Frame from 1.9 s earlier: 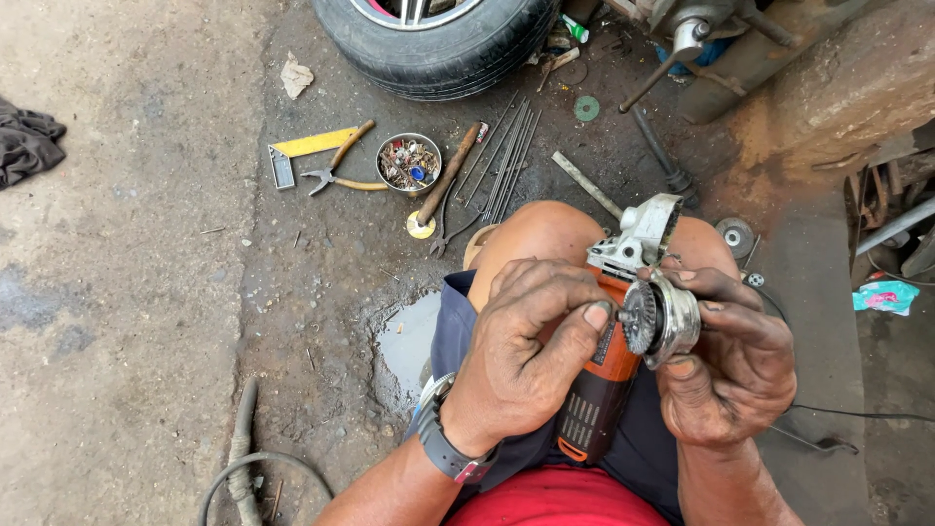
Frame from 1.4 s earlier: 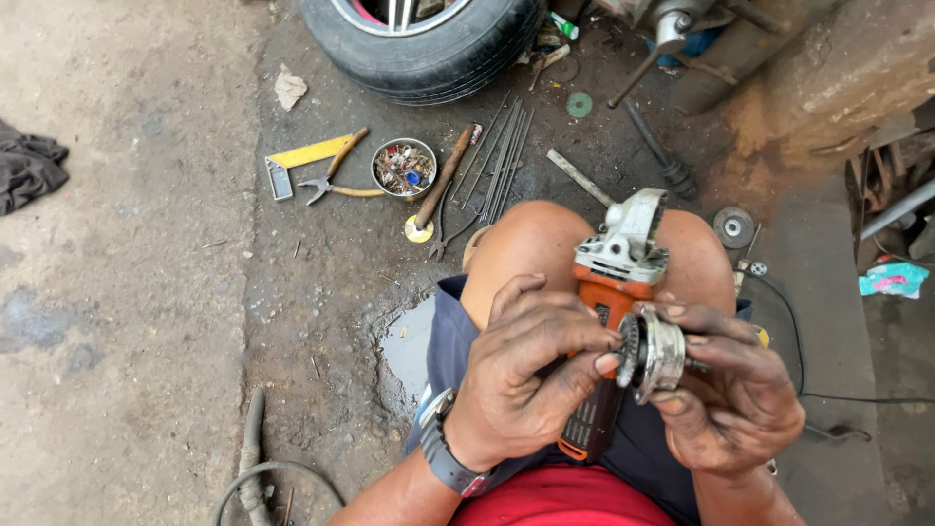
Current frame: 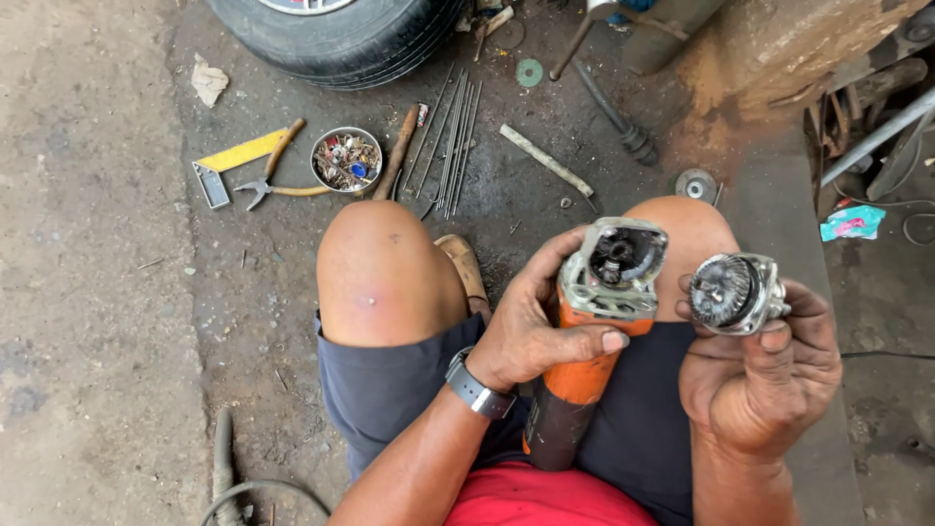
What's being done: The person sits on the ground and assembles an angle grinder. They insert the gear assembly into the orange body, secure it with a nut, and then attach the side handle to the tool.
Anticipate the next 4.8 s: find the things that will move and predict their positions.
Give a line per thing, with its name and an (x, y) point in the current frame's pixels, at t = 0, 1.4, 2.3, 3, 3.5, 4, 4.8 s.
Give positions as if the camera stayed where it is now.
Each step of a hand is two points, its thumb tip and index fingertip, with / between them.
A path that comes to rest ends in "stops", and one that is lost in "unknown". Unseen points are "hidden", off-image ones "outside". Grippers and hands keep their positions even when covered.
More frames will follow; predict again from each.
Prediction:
orange angle grinder body: (587, 351) (516, 330) (514, 329) (517, 328) (505, 350) (502, 360) (502, 383)
metal gear and spindle assembly: (735, 294) (573, 276) (568, 267) (549, 266) (529, 266) (532, 263) (569, 293)
left hand: (615, 342)/(600, 231) (572, 338)/(504, 248) (572, 333)/(502, 249) (565, 331)/(499, 241) (531, 307)/(492, 230) (533, 296)/(491, 221) (540, 338)/(517, 254)
right hand: (768, 330)/(774, 287) (580, 306)/(607, 269) (593, 284)/(598, 263) (555, 287)/(557, 251) (541, 303)/(536, 244) (786, 326)/(743, 231) (573, 325)/(586, 269)

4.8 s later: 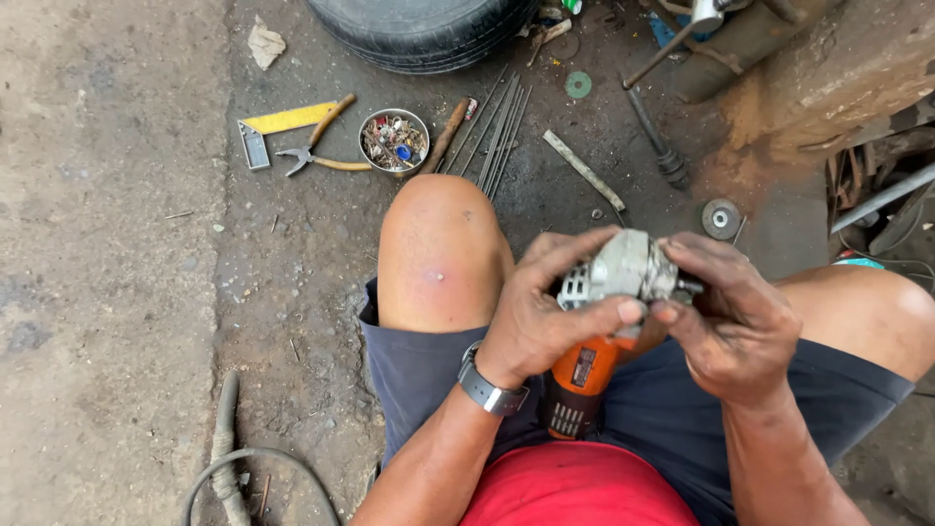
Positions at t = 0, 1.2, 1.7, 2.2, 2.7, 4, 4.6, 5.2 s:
orange angle grinder body: (589, 351) (588, 372) (585, 374) (583, 373) (581, 368) (573, 367) (543, 309) (582, 338)
metal gear and spindle assembly: (662, 273) (631, 309) (622, 304) (609, 299) (606, 294) (592, 293) (510, 204) (594, 225)
left hand: (633, 311)/(611, 232) (634, 355)/(625, 278) (631, 344)/(628, 282) (622, 340)/(619, 273) (620, 339)/(619, 269) (596, 330)/(605, 265) (496, 237)/(502, 178) (594, 246)/(602, 204)
right hand: (658, 306)/(679, 253) (657, 326)/(661, 303) (652, 330)/(647, 305) (637, 323)/(633, 303) (636, 316)/(631, 288) (618, 311)/(616, 299) (585, 404)/(537, 335) (608, 374)/(589, 325)

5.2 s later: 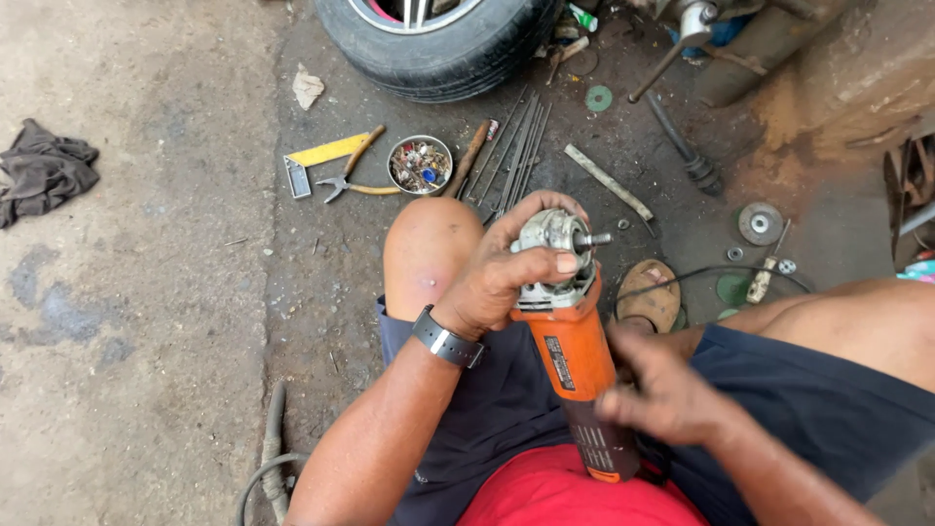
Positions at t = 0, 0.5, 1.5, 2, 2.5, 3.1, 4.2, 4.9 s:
orange angle grinder body: (573, 348) (597, 349) (617, 308) (608, 270) (594, 252) (583, 210) (600, 218) (601, 185)
metal gear and spindle assembly: (570, 240) (616, 246) (669, 217) (637, 206) (624, 217) (611, 211) (629, 221) (566, 154)
left hand: (567, 260)/(579, 220) (622, 278)/(625, 229) (685, 250)/(674, 204) (651, 232)/(643, 186) (632, 244)/(631, 193) (615, 240)/(617, 182) (624, 241)/(635, 183) (571, 180)/(552, 133)
right hand: (606, 383)/(590, 336) (639, 261)/(658, 250) (690, 228)/(691, 239) (658, 210)/(665, 236) (640, 233)/(667, 254) (632, 208)/(630, 227) (641, 201)/(645, 251) (763, 260)/(755, 253)

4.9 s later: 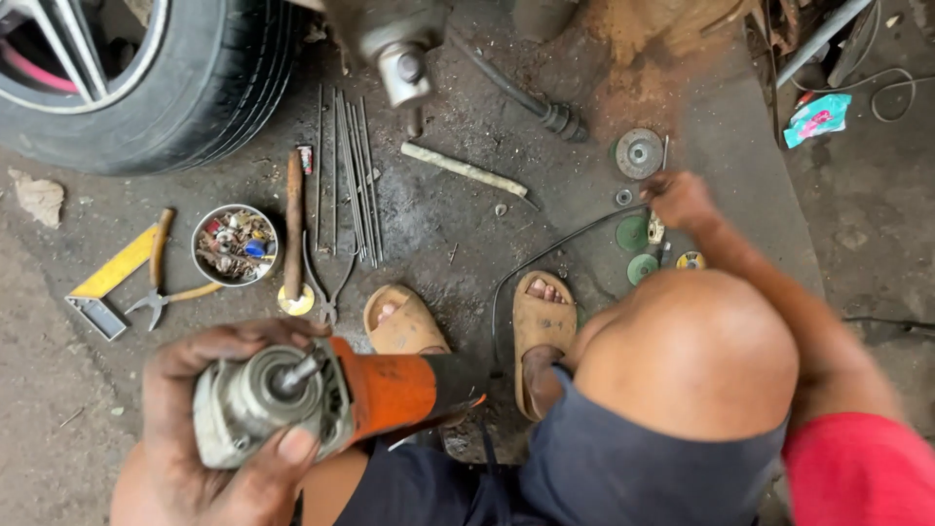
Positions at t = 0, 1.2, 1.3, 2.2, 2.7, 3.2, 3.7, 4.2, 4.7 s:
orange angle grinder body: (358, 394) outside outside outside outside outside outside (337, 522) (338, 509)
metal gear and spindle assembly: (282, 384) outside outside (308, 509) (312, 502) (330, 522) outside (373, 512) (372, 499)
round metal flange nut: (624, 197) (476, 510) outside (359, 479) outside outside outside outside (376, 520)
left hand: (298, 437)/(250, 357) outside/(292, 491) outside/(288, 509) outside/(295, 466) outside/(290, 465) outside/(313, 481) outside/(315, 494) outside/(342, 480) outside/(342, 463)
right hand: (651, 197)/(642, 189) (547, 417)/(537, 372) (491, 441)/(472, 396) (423, 406)/(410, 374) (420, 461)/(405, 442) (430, 505)/(437, 489) (407, 519)/(411, 443) outside/(409, 450) (442, 497)/(422, 410)

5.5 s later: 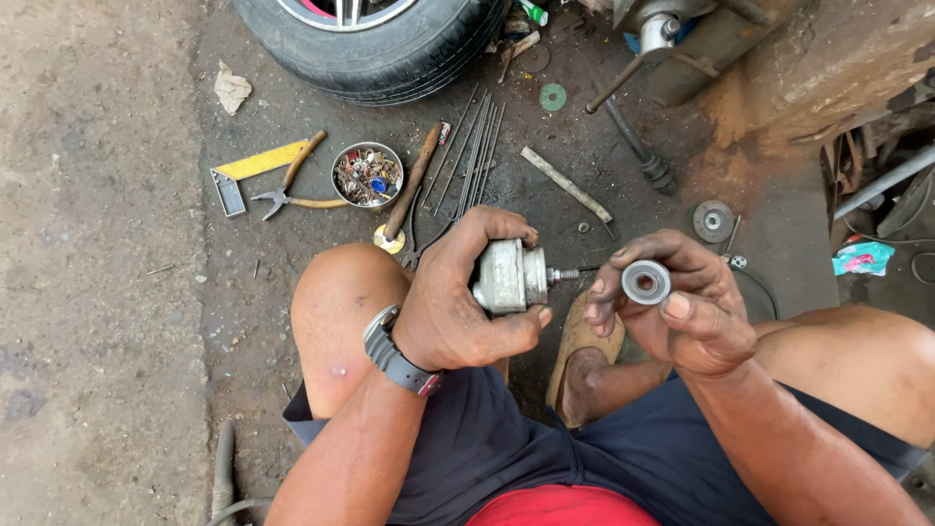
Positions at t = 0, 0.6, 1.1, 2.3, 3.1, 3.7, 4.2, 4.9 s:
orange angle grinder body: (503, 281) (500, 278) (475, 280) (539, 282) (512, 299) (527, 313) (540, 326) (554, 320)
metal gear and spindle assembly: (536, 276) (534, 273) (506, 274) (570, 276) (548, 292) (560, 306) (573, 319) (580, 309)
round metal flange nut: (646, 282) (633, 264) hidden (684, 247) (590, 289) (585, 306) (601, 317) (602, 306)
left hand: (539, 315)/(531, 243) (540, 312)/(527, 241) (527, 310)/(503, 240) (592, 312)/(564, 243) (554, 332)/(533, 257) (555, 348)/(551, 279) (558, 364)/(567, 292) (576, 349)/(573, 286)
right hand: (672, 304)/(624, 261) (653, 292)/(629, 240) outside (711, 260)/(703, 232) (587, 324)/(619, 293) (596, 342)/(596, 275) (600, 344)/(591, 295) (603, 276)/(595, 326)

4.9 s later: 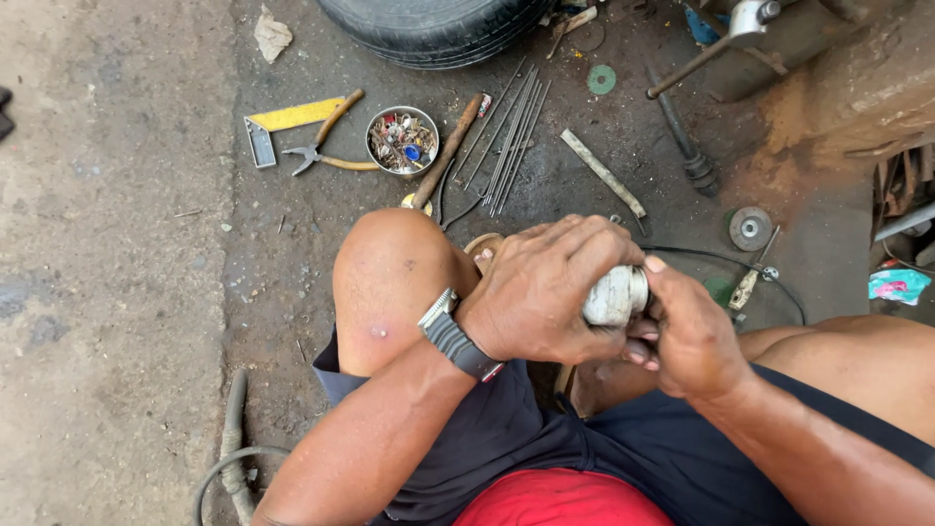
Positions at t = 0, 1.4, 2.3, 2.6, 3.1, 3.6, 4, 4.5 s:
orange angle grinder body: (608, 298) (588, 282) (599, 296) (593, 292) (578, 297) (637, 361) (524, 425) (499, 409)
metal gear and spindle assembly: (637, 289) (616, 281) (626, 289) (619, 289) (574, 253) (549, 293) (440, 378) (419, 377)
round metal flange nut: (649, 292) (631, 280) (634, 292) (633, 290) (594, 256) (559, 297) (446, 384) (423, 381)
left hand: (627, 329)/(634, 264) (609, 325)/(607, 252) (618, 332)/(620, 261) (608, 333)/(614, 264) (586, 298)/(580, 221) (485, 324)/(570, 249) (387, 480)/(392, 349) (403, 449)/(380, 350)
right hand: (654, 261)/(638, 311) (639, 305)/(621, 268) (639, 260)/(636, 316) (640, 306)/(619, 270) (603, 349)/(592, 255) (644, 424)/(661, 316) (553, 475)/(557, 370) (535, 457)/(533, 363)

